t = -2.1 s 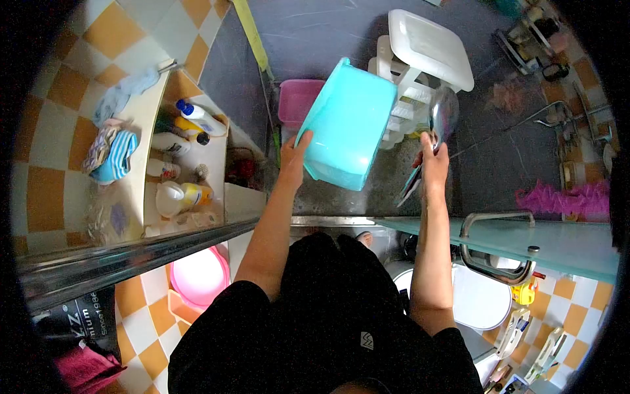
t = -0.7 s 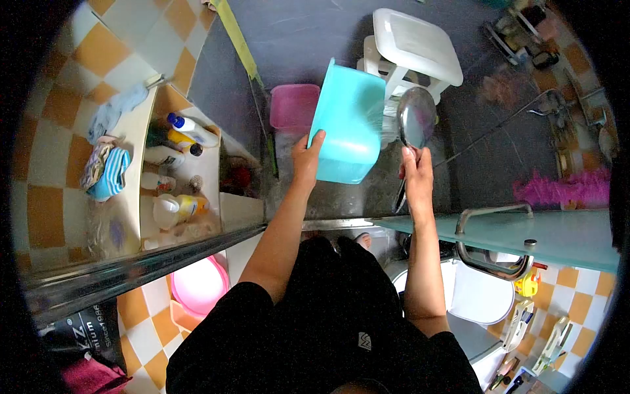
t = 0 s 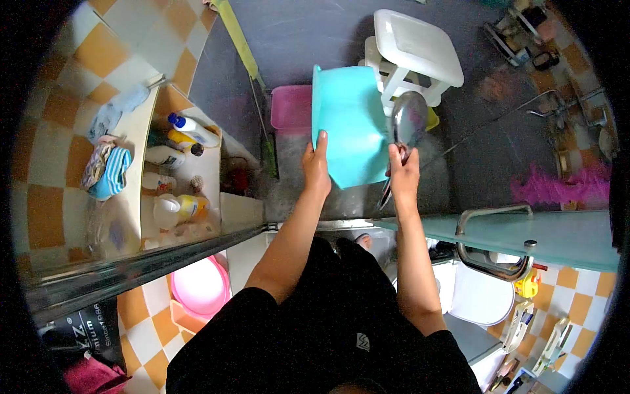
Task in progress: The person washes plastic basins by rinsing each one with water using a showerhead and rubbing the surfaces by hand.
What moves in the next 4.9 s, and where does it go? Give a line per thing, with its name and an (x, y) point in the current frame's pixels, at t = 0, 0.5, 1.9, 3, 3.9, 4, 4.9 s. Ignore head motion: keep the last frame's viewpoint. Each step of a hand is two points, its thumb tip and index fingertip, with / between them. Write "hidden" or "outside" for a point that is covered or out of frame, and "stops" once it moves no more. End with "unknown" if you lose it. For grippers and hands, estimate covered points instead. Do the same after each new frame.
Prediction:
turquoise plastic basin: (349, 125) (352, 139) (347, 135) (343, 143) (355, 137) (351, 133) (349, 120)
chrome handheld showerhead: (409, 118) (430, 142) (423, 130) (470, 117) (409, 101) (429, 104) (372, 104)
left hand: (322, 132)/(327, 132) (302, 152)/(316, 141) (293, 171)/(307, 161) (265, 160)/(279, 152) (281, 148)/(294, 143) (279, 148)/(290, 142) (288, 131)/(302, 125)
right hand: (390, 147)/(396, 155) (408, 166)/(411, 171) (389, 151)/(410, 161) (453, 137)/(450, 145) (403, 125)/(396, 127) (418, 121)/(408, 124) (370, 136)/(366, 134)

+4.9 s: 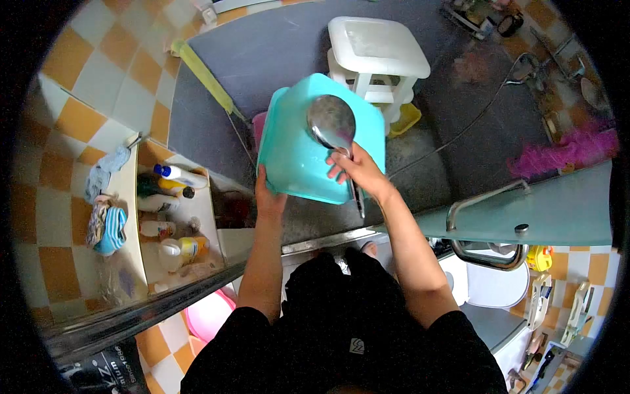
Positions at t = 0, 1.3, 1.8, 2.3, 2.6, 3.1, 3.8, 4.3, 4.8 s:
turquoise plastic basin: (317, 141) (322, 183) (325, 200) (322, 193) (325, 186) (313, 194) (330, 198) (328, 155) (298, 155)
chrome handheld showerhead: (331, 122) (368, 122) (321, 136) (344, 120) (350, 122) (327, 179) (328, 165) (317, 188) (401, 150)
left hand: (260, 165)/(274, 155) (292, 199)/(299, 199) (314, 213)/(316, 211) (310, 218)/(312, 217) (303, 220)/(306, 216) (299, 199)/(301, 191) (311, 192)/(315, 197) (312, 186)/(326, 185) (308, 205)/(311, 200)
right hand: (334, 155)/(332, 153) (362, 152)/(364, 155) (329, 166)/(337, 169) (349, 148)/(353, 151) (356, 149)/(360, 150) (331, 204)/(344, 197) (332, 193)/(339, 186) (335, 211)/(343, 199) (386, 174)/(395, 171)

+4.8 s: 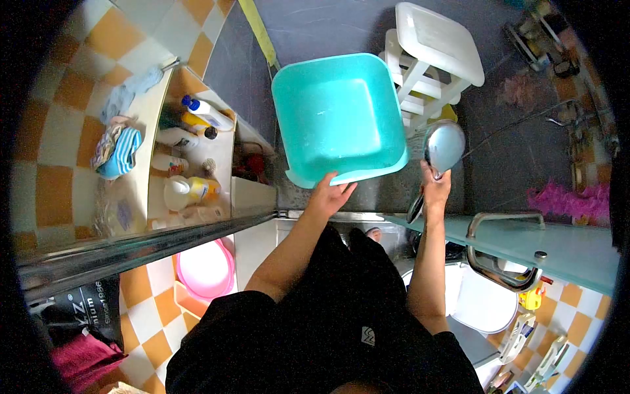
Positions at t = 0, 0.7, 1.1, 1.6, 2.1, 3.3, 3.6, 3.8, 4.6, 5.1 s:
turquoise plastic basin: (340, 120) (352, 120) (338, 134) (344, 167) (334, 149) (375, 160) (372, 164) (373, 153) (345, 165) (338, 118)
chrome handheld showerhead: (444, 145) (453, 131) (405, 126) (373, 120) (411, 131) (354, 113) (354, 111) (332, 136) (410, 78) (448, 118)
left hand: (337, 172)/(340, 169) (331, 177)/(327, 172) (323, 177)/(331, 176) (327, 191)/(332, 194) (314, 183)/(315, 186) (340, 186)/(348, 185) (337, 190)/(346, 190) (336, 190)/(345, 189) (320, 182)/(319, 185) (307, 149)/(292, 135)
right hand: (424, 164)/(432, 163) (428, 147)/(435, 145) (389, 153)/(398, 150) (365, 154)/(377, 144) (399, 157)/(407, 150) (353, 149)/(363, 136) (352, 146)/(359, 134) (338, 166)/(347, 154) (396, 108)/(408, 106) (431, 140)/(441, 140)

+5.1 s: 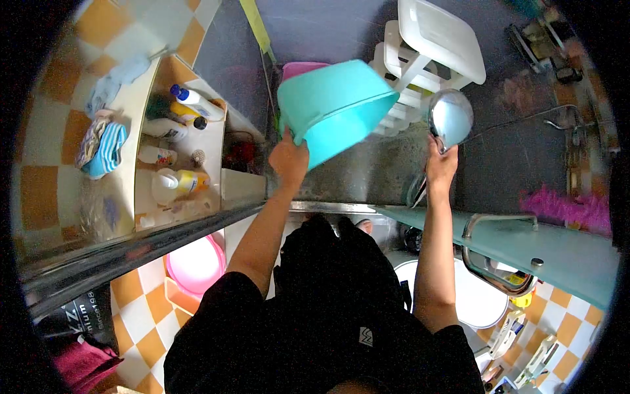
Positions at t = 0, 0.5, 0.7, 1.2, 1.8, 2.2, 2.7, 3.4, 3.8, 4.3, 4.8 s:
turquoise plastic basin: (335, 110) (327, 36) (311, 20) (312, 77) (349, 122) (348, 101) (323, 94) (317, 72) (297, 22) (311, 133) (303, 193)
chrome handheld showerhead: (450, 116) (481, 146) (479, 144) (459, 125) (462, 113) (451, 119) (433, 114) (444, 139) (462, 150) (442, 161) (444, 159)
left hand: (301, 142)/(286, 126) (277, 64)/(259, 31) (268, 35)/(233, 7) (276, 121)/(270, 117) (306, 160)/(305, 159) (302, 147)/(293, 137) (276, 108)/(275, 84) (280, 80)/(296, 59) (205, 48)/(191, 20) (260, 156)/(253, 160) (248, 255)/(245, 246)
right hand: (431, 138)/(441, 138) (456, 154)/(467, 153) (456, 153)/(469, 152) (434, 145)/(443, 141) (441, 137)/(453, 131) (431, 144)/(444, 137) (411, 143)/(422, 133) (423, 161)/(433, 157) (435, 164)/(447, 160) (419, 182)/(428, 180) (423, 176)/(431, 166)

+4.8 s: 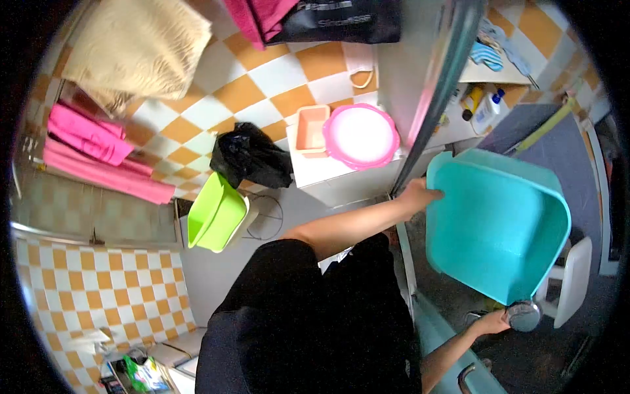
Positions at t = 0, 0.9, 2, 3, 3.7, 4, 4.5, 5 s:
turquoise plastic basin: (496, 224) (331, 131) (402, 128) stops
chrome handheld showerhead: (523, 315) (518, 296) (513, 311) (528, 304) (469, 312) (471, 300) (488, 281) (488, 278)
pink square plastic basin: (494, 197) (494, 197) (494, 197) (494, 197) (494, 197) (490, 199) (483, 203) (496, 202)
left hand: (443, 193)/(442, 188) (284, 158)/(285, 163) (373, 226)/(373, 223) (480, 196)/(476, 191) (484, 204)/(485, 202) (479, 215)/(479, 215) (465, 210)/(464, 211) (482, 210)/(483, 210)
right hand: (507, 308)/(513, 311) (503, 294)/(507, 302) (497, 305)/(501, 310) (522, 288)/(520, 296) (461, 303)/(466, 306) (468, 292)/(467, 297) (485, 275)/(485, 279) (483, 272)/(487, 275)

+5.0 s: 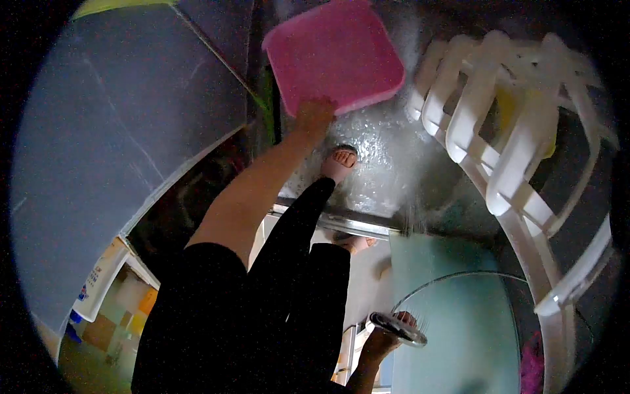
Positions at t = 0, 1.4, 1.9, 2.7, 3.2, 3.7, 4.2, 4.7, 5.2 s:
chrome handheld showerhead: (398, 329) outside hidden outside hidden hidden outside outside outside
pink square plastic basin: (334, 59) (351, 308) (342, 302) (372, 304) (395, 326) (388, 345) (391, 332) (329, 367) (341, 360)
left hand: (327, 113)/(330, 106) (267, 336)/(290, 322) (245, 328)/(288, 303) (275, 326)/(326, 307) (282, 354)/(317, 316) (279, 377)/(304, 332) (317, 373)/(341, 337) (266, 388)/(299, 389) (279, 368)/(311, 369)
right hand: (387, 316)/(399, 315) outside outside outside outside outside outside outside outside

